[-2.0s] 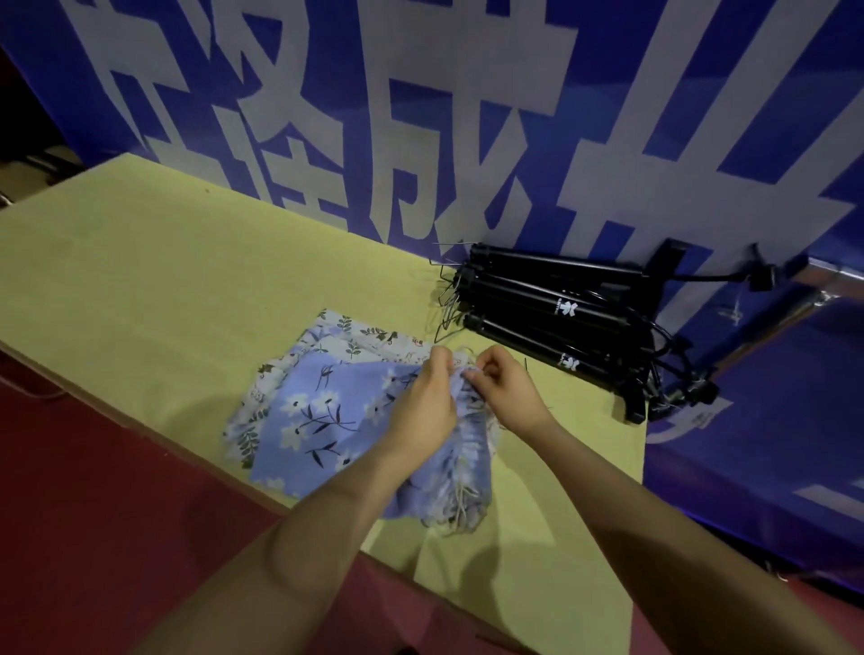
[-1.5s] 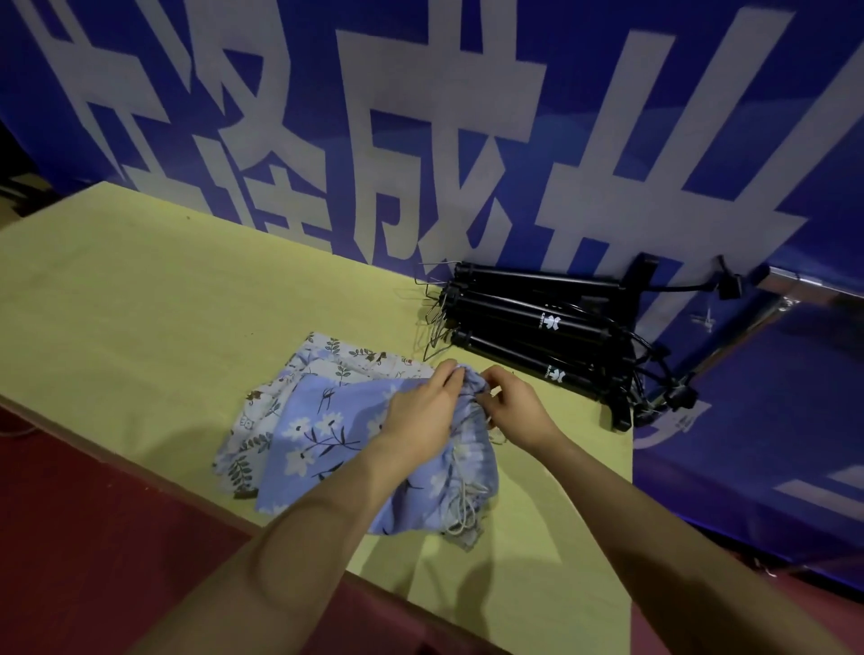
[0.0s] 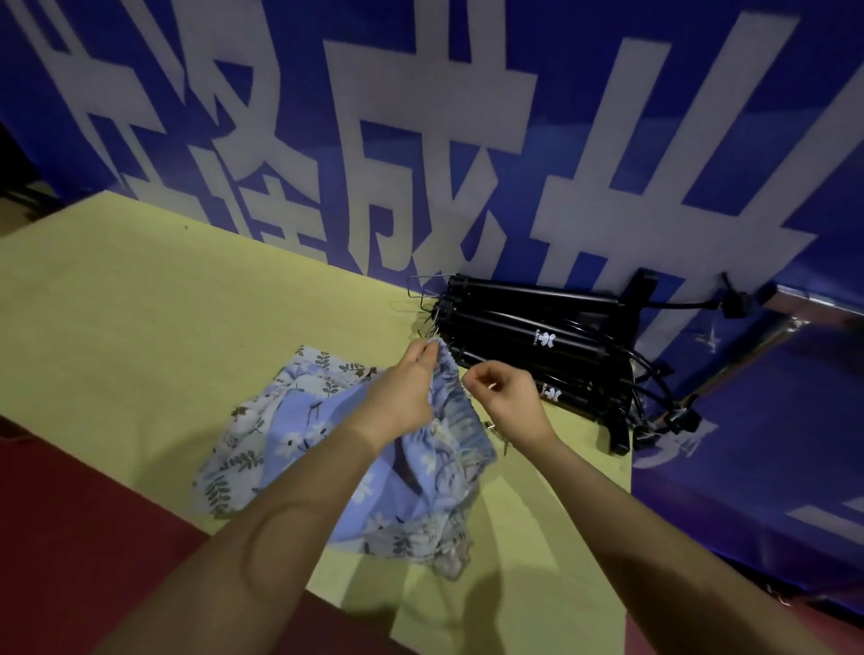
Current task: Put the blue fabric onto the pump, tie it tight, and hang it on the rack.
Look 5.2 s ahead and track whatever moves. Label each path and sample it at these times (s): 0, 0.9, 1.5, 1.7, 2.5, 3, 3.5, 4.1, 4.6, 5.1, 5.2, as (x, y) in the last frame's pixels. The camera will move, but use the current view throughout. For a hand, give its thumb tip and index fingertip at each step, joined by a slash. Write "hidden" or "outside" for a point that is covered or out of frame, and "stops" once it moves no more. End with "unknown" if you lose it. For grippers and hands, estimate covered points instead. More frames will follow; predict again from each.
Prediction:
blue floral drawstring bag: (391, 466) (434, 454) (444, 431) (440, 429) (432, 436) (428, 446) (423, 457) (411, 421) (416, 431) (425, 419) (422, 421)
black hand pump: (540, 336) (540, 336) (540, 336) (544, 338) (559, 338) (579, 365) (567, 387) (544, 365) (511, 318) (483, 299) (479, 295)
left hand: (422, 401)/(434, 335) (450, 373)/(453, 316) (456, 348)/(456, 311) (454, 346)/(454, 311) (438, 343)/(442, 304) (436, 356)/(437, 290) (442, 370)/(477, 303) (475, 407)/(460, 367) (477, 360)/(446, 340) (453, 336)/(422, 332) (448, 332)/(418, 320)
right hand: (465, 379)/(462, 383) (494, 368)/(481, 356) (530, 348)/(532, 311) (535, 344)/(529, 317) (537, 345)/(549, 313) (550, 378)/(548, 339) (542, 397)/(536, 363) (529, 388)/(523, 357) (488, 375)/(519, 360) (486, 319)/(479, 295) (473, 294)/(472, 284)

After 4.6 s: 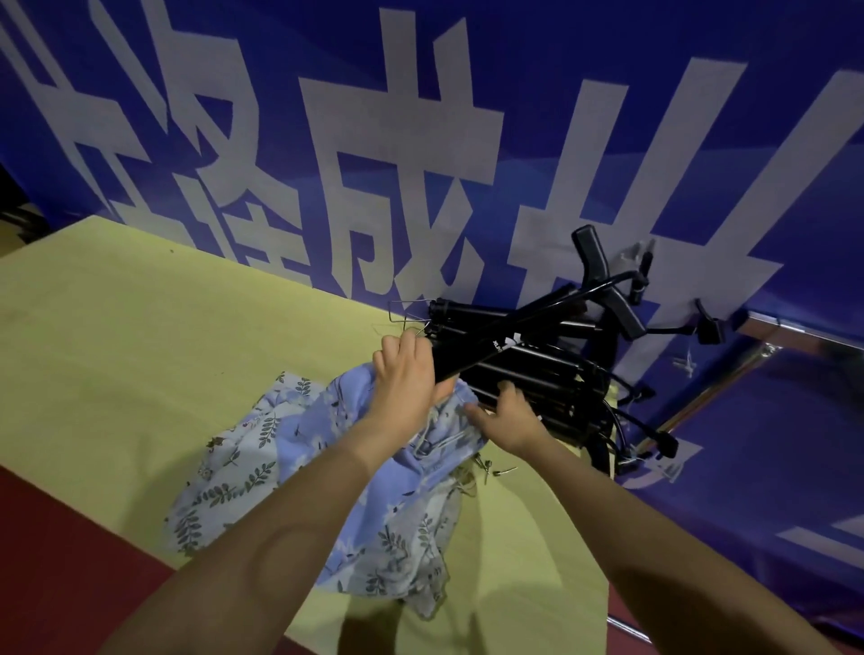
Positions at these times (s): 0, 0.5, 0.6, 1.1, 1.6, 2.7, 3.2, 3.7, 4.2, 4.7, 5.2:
blue floral drawstring bag: (389, 466) (396, 455) (394, 458) (377, 464) (358, 471) (376, 463) (388, 459) (377, 458) (394, 427) (647, 502) outside
black hand pump: (486, 347) (457, 329) (452, 326) (441, 326) (402, 332) (405, 326) (430, 320) (428, 318) (429, 279) (663, 294) (856, 486)
left hand: (452, 391)/(420, 372) (427, 367)/(396, 363) (422, 364)/(392, 351) (353, 344)/(374, 307) (349, 325)/(411, 254) (371, 333)/(411, 266) (437, 328)/(424, 285) (452, 321)/(428, 305) (456, 287)/(430, 269) (724, 300)/(676, 235) outside/(862, 435)
right hand: (464, 405)/(497, 387) (457, 352)/(450, 328) (441, 329)/(442, 317) (416, 337)/(426, 321) (394, 374)/(394, 364) (425, 371)/(430, 376) (476, 366)/(475, 364) (490, 251)/(506, 283) (463, 133)/(488, 167) outside outside

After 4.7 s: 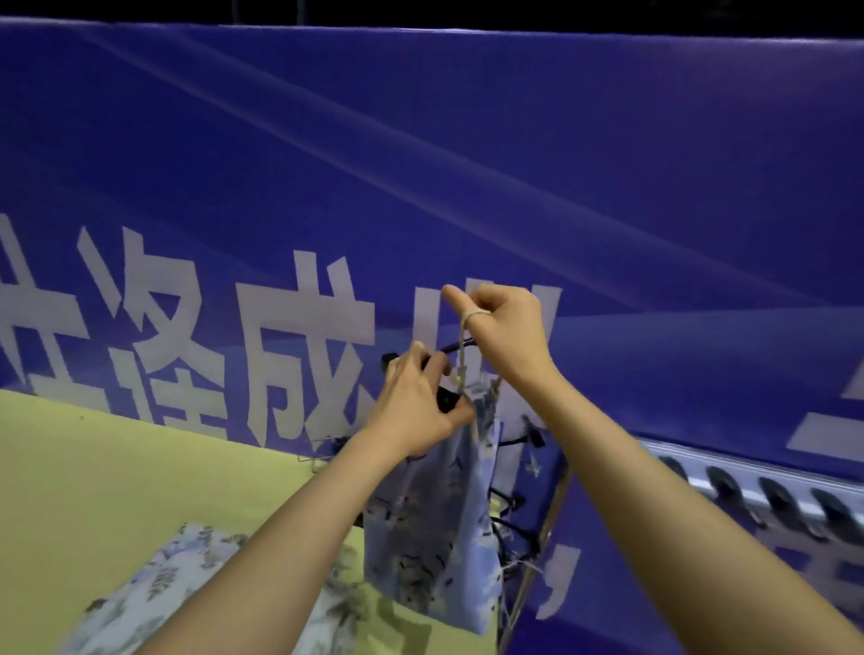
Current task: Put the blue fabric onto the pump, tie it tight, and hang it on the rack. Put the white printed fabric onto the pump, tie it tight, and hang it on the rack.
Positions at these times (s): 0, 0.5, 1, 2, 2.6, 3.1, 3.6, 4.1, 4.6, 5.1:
blue floral drawstring bag: (435, 520) (596, 641) outside outside outside outside (616, 635) (626, 597) (590, 608) (590, 608)
black hand pump: (443, 398) (570, 505) (638, 561) (629, 604) outside outside (616, 609) (621, 578) (630, 583) (630, 583)
left hand: (467, 397)/(444, 366) (605, 512)/(583, 477) (691, 564)/(664, 563) (645, 593)/(644, 606) (688, 617)/(697, 615) (663, 559)/(674, 574) (645, 503)/(656, 509) (636, 483)/(653, 491) (628, 516)/(631, 514) (545, 559)/(555, 560)
right hand: (444, 281)/(479, 325) (618, 414)/(640, 435) (645, 483)/(668, 506) (669, 498)/(688, 519) (696, 570)/(690, 571) (681, 512)/(697, 518) (659, 520)/(658, 523) (675, 497)/(671, 503) (674, 525)/(665, 530) (590, 570)/(587, 575)

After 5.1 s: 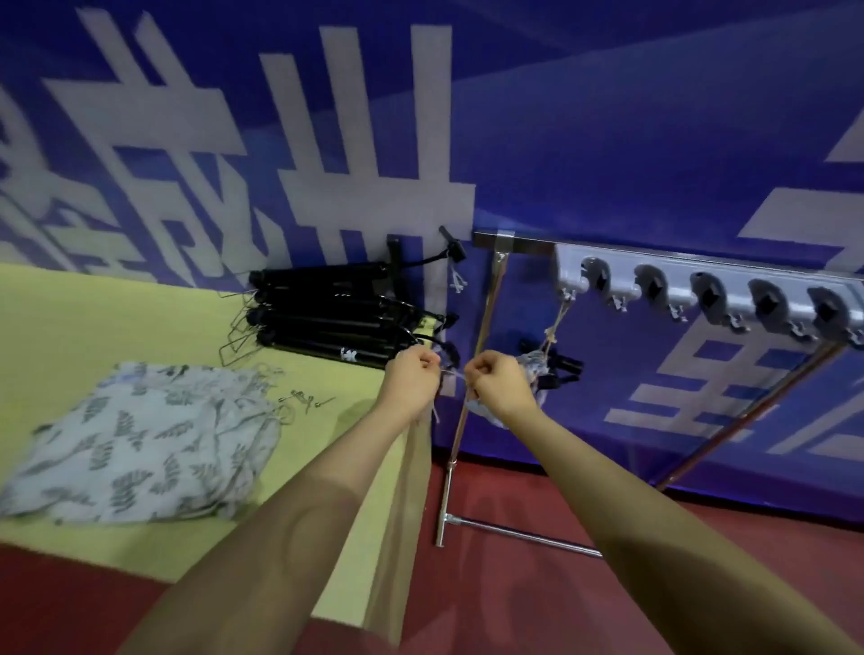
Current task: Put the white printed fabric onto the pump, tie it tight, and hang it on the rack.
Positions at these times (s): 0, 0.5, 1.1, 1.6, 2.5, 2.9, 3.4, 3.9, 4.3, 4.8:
white leaf-print drawstring bag: (149, 443) (149, 443) (199, 460) (207, 448) (205, 460) (209, 450) (227, 431) (262, 395) (268, 404) (278, 413)
small metal inflation needle: hidden hidden hidden hidden (326, 403) (302, 351) (199, 362) hidden hidden hidden
left hand: (429, 368)/(440, 368) (235, 394)/(247, 391) (223, 424)/(210, 412) (179, 393)/(206, 373) (238, 380)/(253, 327) (223, 379)/(251, 325) (168, 364)/(190, 295) (117, 338)/(139, 268) (179, 329)/(187, 272) (233, 299)/(237, 266)
right hand: (473, 374)/(465, 379) (289, 394)/(277, 403) (228, 402)/(233, 408) (242, 356)/(249, 356) (326, 401)/(327, 395) (302, 355)/(302, 358) (205, 362)/(207, 365) (194, 327)/(181, 308) (213, 297)/(217, 291) (322, 281)/(320, 257)

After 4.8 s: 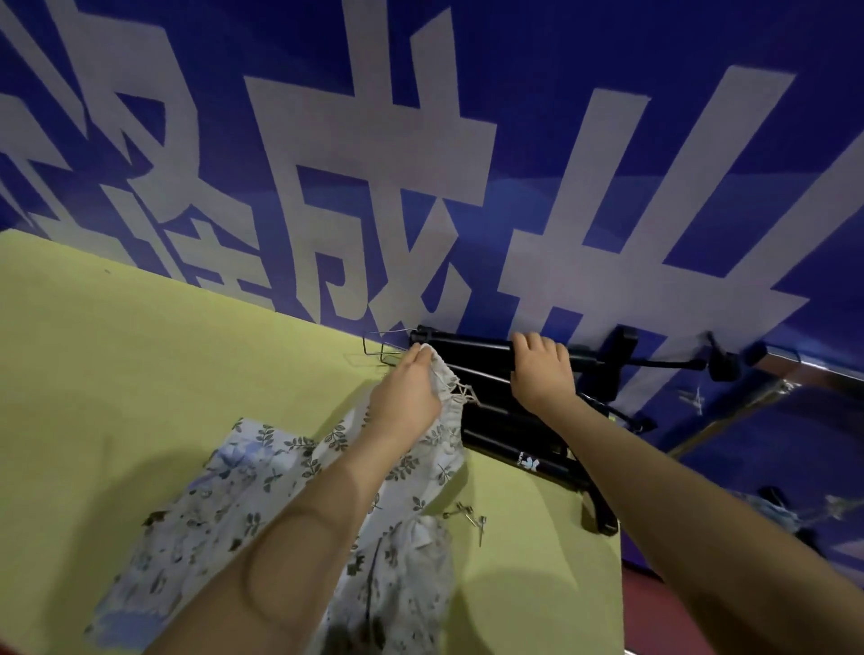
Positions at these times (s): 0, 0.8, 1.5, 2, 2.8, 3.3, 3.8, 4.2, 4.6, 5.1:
white leaf-print drawstring bag: (385, 479) (372, 505) (323, 562) (346, 568) (316, 563) (310, 582) (320, 555) (324, 549) (321, 561) (330, 568)
black hand pump: (520, 351) (525, 347) (537, 426) (523, 449) (511, 508) (509, 482) (478, 452) (452, 381) (420, 360) (410, 366)
left hand: (423, 387)/(426, 339) (410, 391)/(417, 369) (366, 426)/(373, 363) (399, 448)/(418, 390) (343, 402)/(352, 415) (345, 474)/(383, 439) (407, 474)/(387, 415) (396, 433)/(362, 404) (389, 427)/(341, 406) (369, 431)/(332, 406)
right hand: (518, 368)/(515, 333) (516, 369)/(527, 334) (522, 449)/(536, 406) (501, 474)/(507, 430) (493, 531)/(468, 474) (492, 497)/(475, 442) (465, 470)/(447, 453) (429, 469)/(434, 450) (411, 435)/(406, 432) (409, 403)/(397, 392)

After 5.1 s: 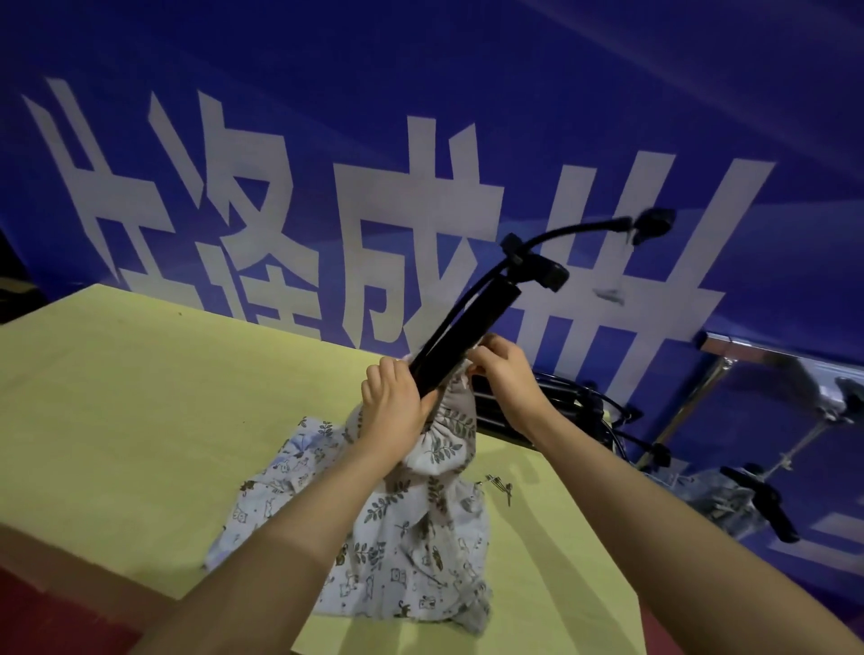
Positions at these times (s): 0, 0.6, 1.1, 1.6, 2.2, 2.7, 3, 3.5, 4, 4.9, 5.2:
white leaf-print drawstring bag: (412, 473) (403, 485) (392, 482) (403, 476) (413, 482) (424, 495) (422, 494) (436, 472) (452, 426) (776, 541) outside
black hand pump: (456, 340) (453, 377) (429, 375) (420, 360) (449, 372) (468, 389) (476, 375) (473, 374) (497, 415) (831, 501) outside
left hand: (433, 380)/(404, 367) (409, 374)/(417, 313) (401, 375)/(433, 317) (433, 366)/(419, 315) (479, 365)/(468, 319) (518, 394)/(504, 302) (503, 373)/(487, 348) (475, 329)/(477, 314) (500, 262)/(494, 268) (833, 385)/(816, 399) outside
right hand: (464, 349)/(455, 346) (433, 392)/(452, 372) (431, 397)/(441, 384) (496, 357)/(491, 362) (529, 344)/(512, 311) (527, 325)/(525, 327) (521, 277)/(523, 302) (499, 229)/(520, 258) (478, 159)/(489, 188) outside outside

